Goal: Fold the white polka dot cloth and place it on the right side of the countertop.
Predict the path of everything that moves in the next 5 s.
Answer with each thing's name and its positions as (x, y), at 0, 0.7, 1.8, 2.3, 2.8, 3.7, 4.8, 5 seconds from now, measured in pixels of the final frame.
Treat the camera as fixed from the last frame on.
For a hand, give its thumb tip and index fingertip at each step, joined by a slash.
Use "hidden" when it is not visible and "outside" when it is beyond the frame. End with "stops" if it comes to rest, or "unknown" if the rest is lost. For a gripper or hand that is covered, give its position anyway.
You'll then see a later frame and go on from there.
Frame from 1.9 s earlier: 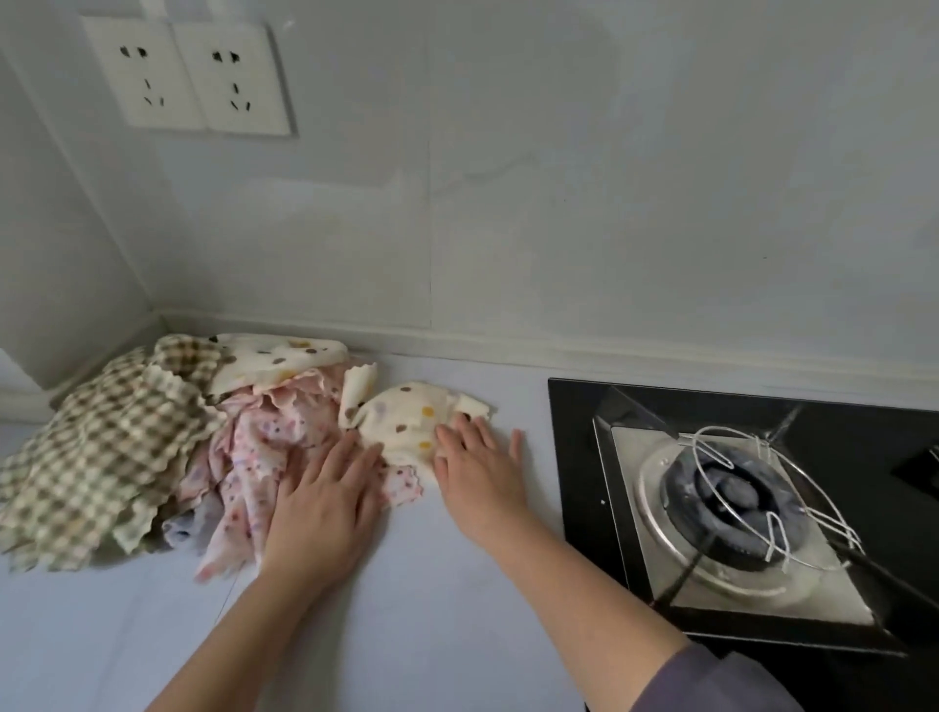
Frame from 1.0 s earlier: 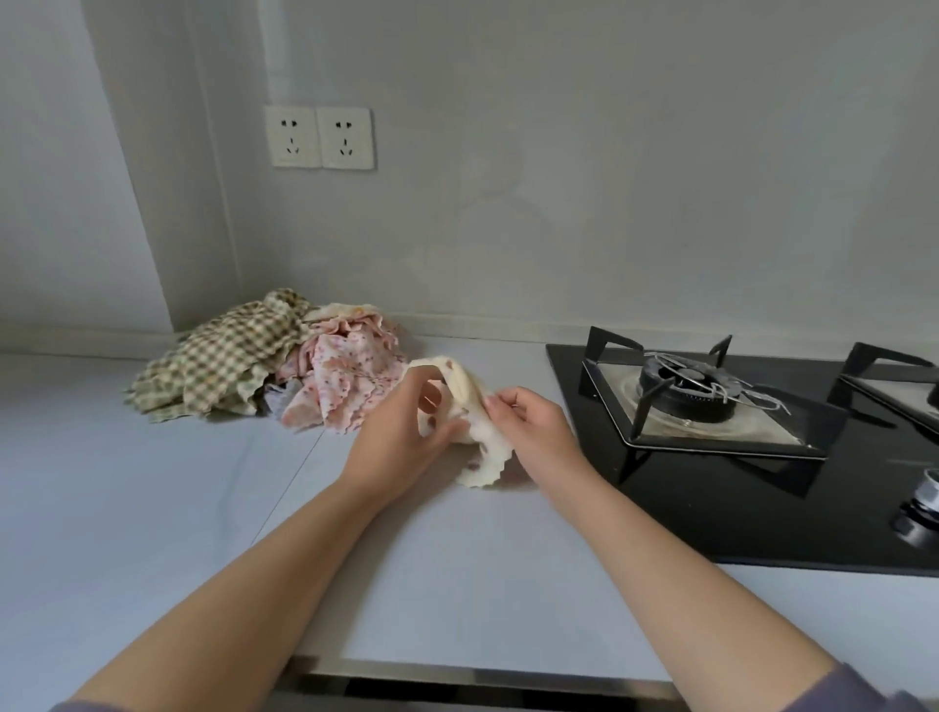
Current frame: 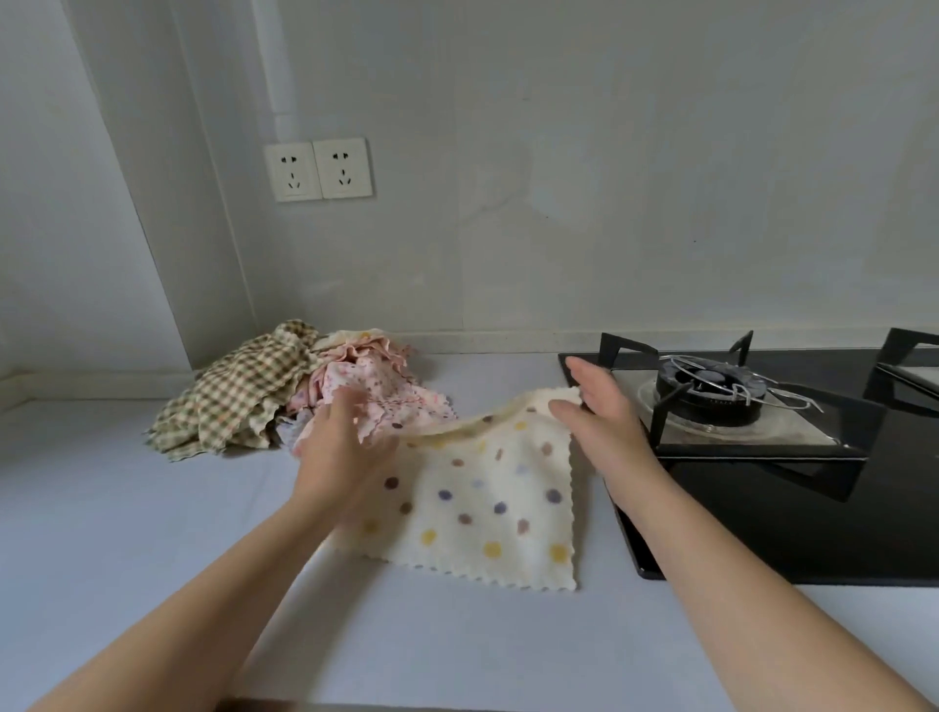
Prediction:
white polka dot cloth: (469, 492) (471, 452) (459, 485) (462, 483) (456, 488) (454, 512) (455, 469) (461, 467)
left hand: (395, 434)/(368, 401) (426, 470)/(414, 472) (350, 446)/(339, 475) (363, 440)/(350, 439) (384, 444)/(376, 440) (434, 491)/(436, 491) (413, 488)/(433, 464) (421, 442)/(394, 497)
right hand: (551, 405)/(560, 358) (474, 511)/(472, 458) (561, 445)/(583, 456) (568, 428)/(567, 428) (527, 435)/(522, 425) (494, 477)/(479, 451) (470, 458)/(470, 483) (483, 440)/(495, 478)

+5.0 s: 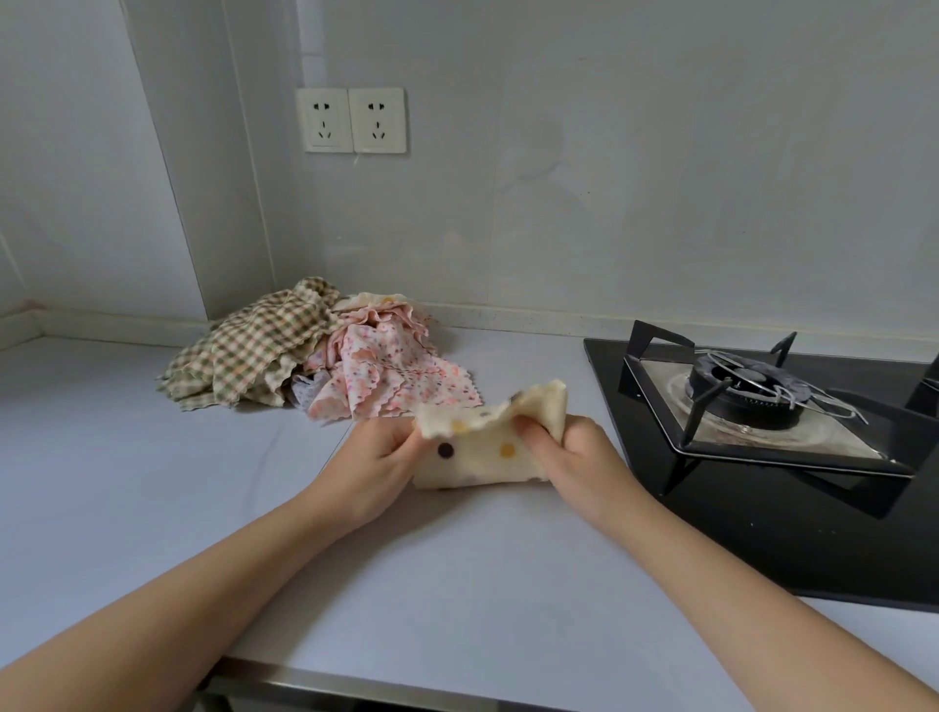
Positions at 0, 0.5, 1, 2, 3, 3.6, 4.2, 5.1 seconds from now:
white polka dot cloth: (487, 443) (474, 458) (470, 429) (498, 519) (495, 503) (511, 451) (513, 507) (513, 508)
left hand: (449, 413)/(413, 467) (423, 415)/(403, 449) (428, 370)/(446, 386) (454, 458)/(453, 445) (508, 564)/(497, 484) (449, 402)/(476, 422) (450, 471)/(451, 447) (488, 529)/(485, 525)
right hand: (512, 417)/(520, 458) (513, 421)/(528, 455) (517, 403)/(507, 418) (541, 474)/(543, 465) (591, 504)/(507, 481) (530, 395)/(517, 395) (521, 433)/(520, 411) (514, 456)/(546, 488)

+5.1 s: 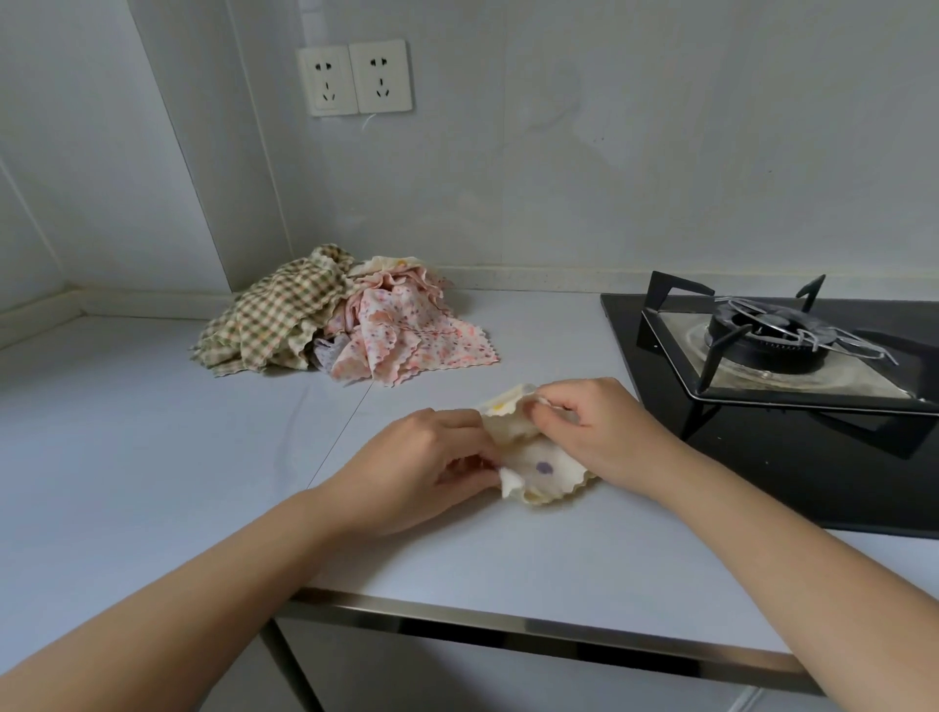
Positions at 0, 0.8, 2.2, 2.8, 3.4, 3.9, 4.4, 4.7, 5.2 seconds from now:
white polka dot cloth: (528, 452) (492, 438) (493, 263) (509, 441) (455, 435) (465, 439) (468, 477) (466, 543) (488, 588)
left hand: (504, 471)/(502, 469) (472, 359)/(476, 357) (370, 137)/(380, 79) (391, 396)/(388, 376) (373, 385)/(357, 367) (421, 418)/(392, 386) (438, 455)/(437, 469) (435, 532)/(460, 506) (383, 615)/(466, 568)
right hand: (528, 404)/(560, 434) (550, 388)/(528, 402) (591, 270)/(578, 241) (573, 366)/(563, 343) (474, 451)/(476, 402) (502, 446)/(508, 397) (521, 477)/(477, 448) (514, 637)/(477, 497) (566, 617)/(503, 567)

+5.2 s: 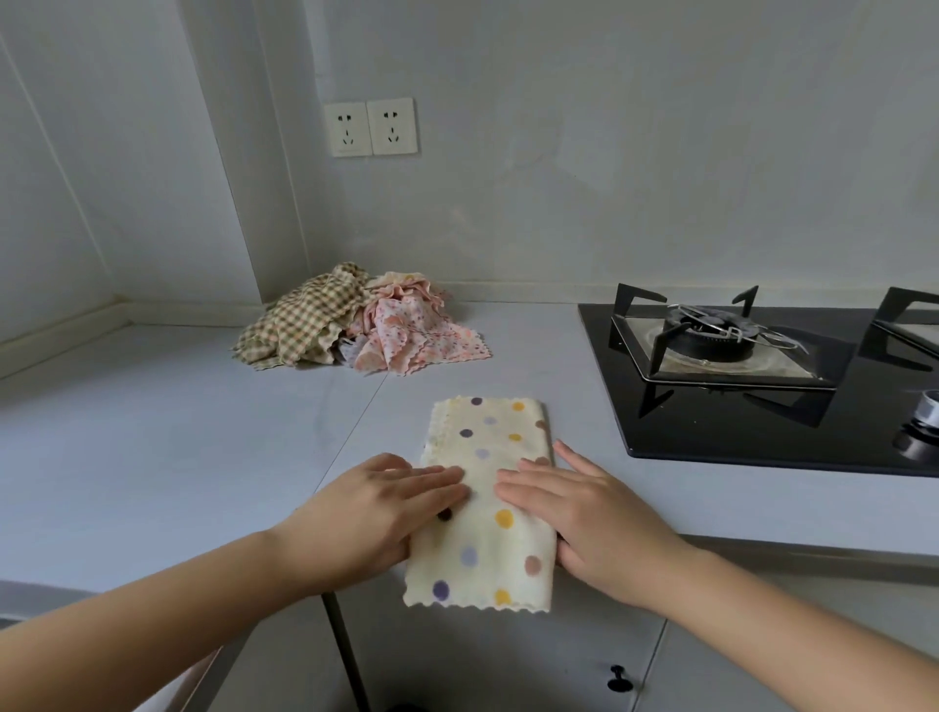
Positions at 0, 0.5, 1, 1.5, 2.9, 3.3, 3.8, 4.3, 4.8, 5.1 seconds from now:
white polka dot cloth: (483, 499) (486, 425) (500, 434) (504, 346) outside outside outside outside outside outside
left hand: (410, 510)/(467, 486) (444, 404)/(431, 429) (499, 442)/(480, 435) (495, 323)/(496, 333) outside outside outside outside outside outside
right hand: (538, 520)/(494, 487) (535, 409)/(550, 431) (543, 434)/(505, 403) (523, 349)/(534, 352) outside outside outside outside outside outside

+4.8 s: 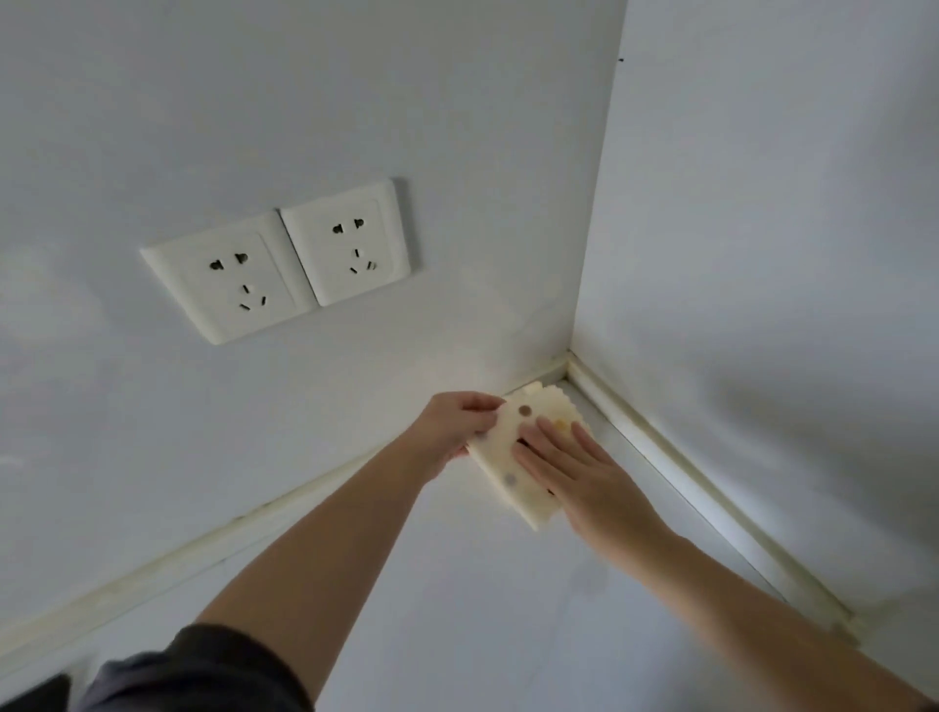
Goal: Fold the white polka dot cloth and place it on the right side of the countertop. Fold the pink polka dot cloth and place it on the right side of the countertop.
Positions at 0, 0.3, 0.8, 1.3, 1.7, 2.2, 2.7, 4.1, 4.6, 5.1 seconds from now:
white polka dot cloth: (521, 448) (521, 429) (529, 435) (517, 442) (516, 447) (516, 447) hidden hidden hidden hidden
left hand: (492, 422)/(504, 410) (474, 405)/(496, 390) (516, 440)/(498, 394) (511, 457)/(480, 418) outside/(275, 665) unknown
right hand: (559, 477)/(517, 442) (556, 497)/(516, 445) (547, 421)/(521, 384) (534, 437)/(521, 399) (398, 653)/(400, 570) unknown

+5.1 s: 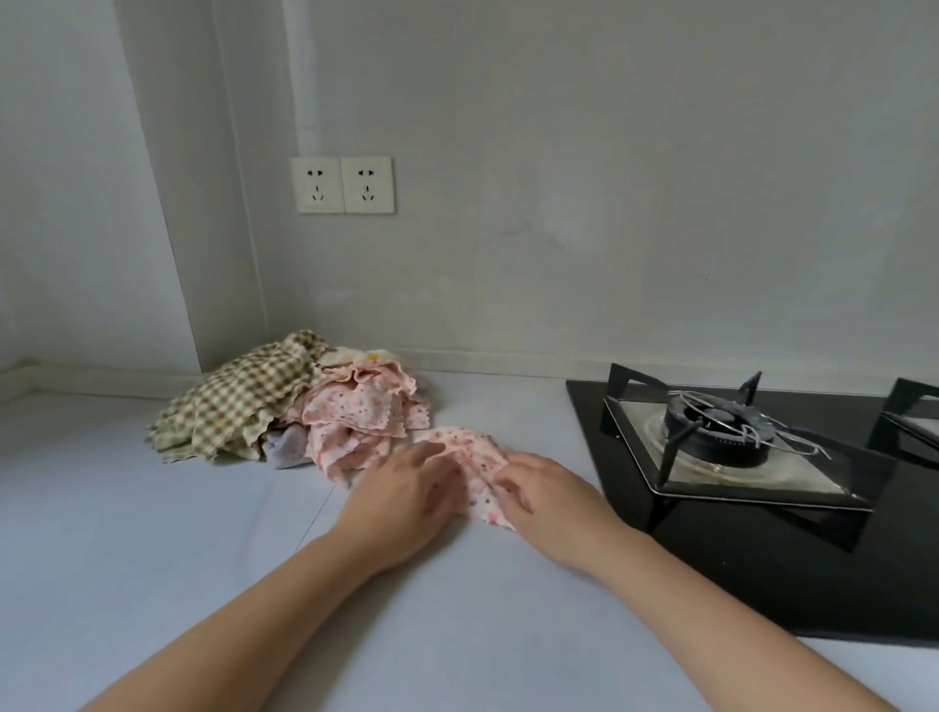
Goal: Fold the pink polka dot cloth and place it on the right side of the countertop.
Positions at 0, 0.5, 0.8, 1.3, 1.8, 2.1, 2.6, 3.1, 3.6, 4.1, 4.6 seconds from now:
pink polka dot cloth: (469, 470) (464, 472) (482, 470) (482, 500) (481, 506) (474, 489) (467, 476) (484, 476) (500, 494) (489, 495) (483, 499)
left hand: (455, 487)/(455, 473) (432, 460)/(413, 461) (389, 447)/(396, 440) (363, 386)/(375, 393) (464, 495)/(448, 464) (472, 523)/(454, 497) (442, 498)/(442, 496) (417, 478)/(418, 461) (414, 502)/(422, 467) (373, 487)/(411, 463) (383, 469)/(401, 465)
right hand: (500, 486)/(492, 484) (531, 483)/(505, 485) (549, 459)/(541, 458) (571, 419)/(560, 411) (510, 486)/(506, 471) (483, 546)/(483, 471) (477, 539)/(474, 480) (561, 472)/(538, 461) (564, 458)/(586, 480) (565, 466)/(564, 472) (562, 459)/(583, 477)

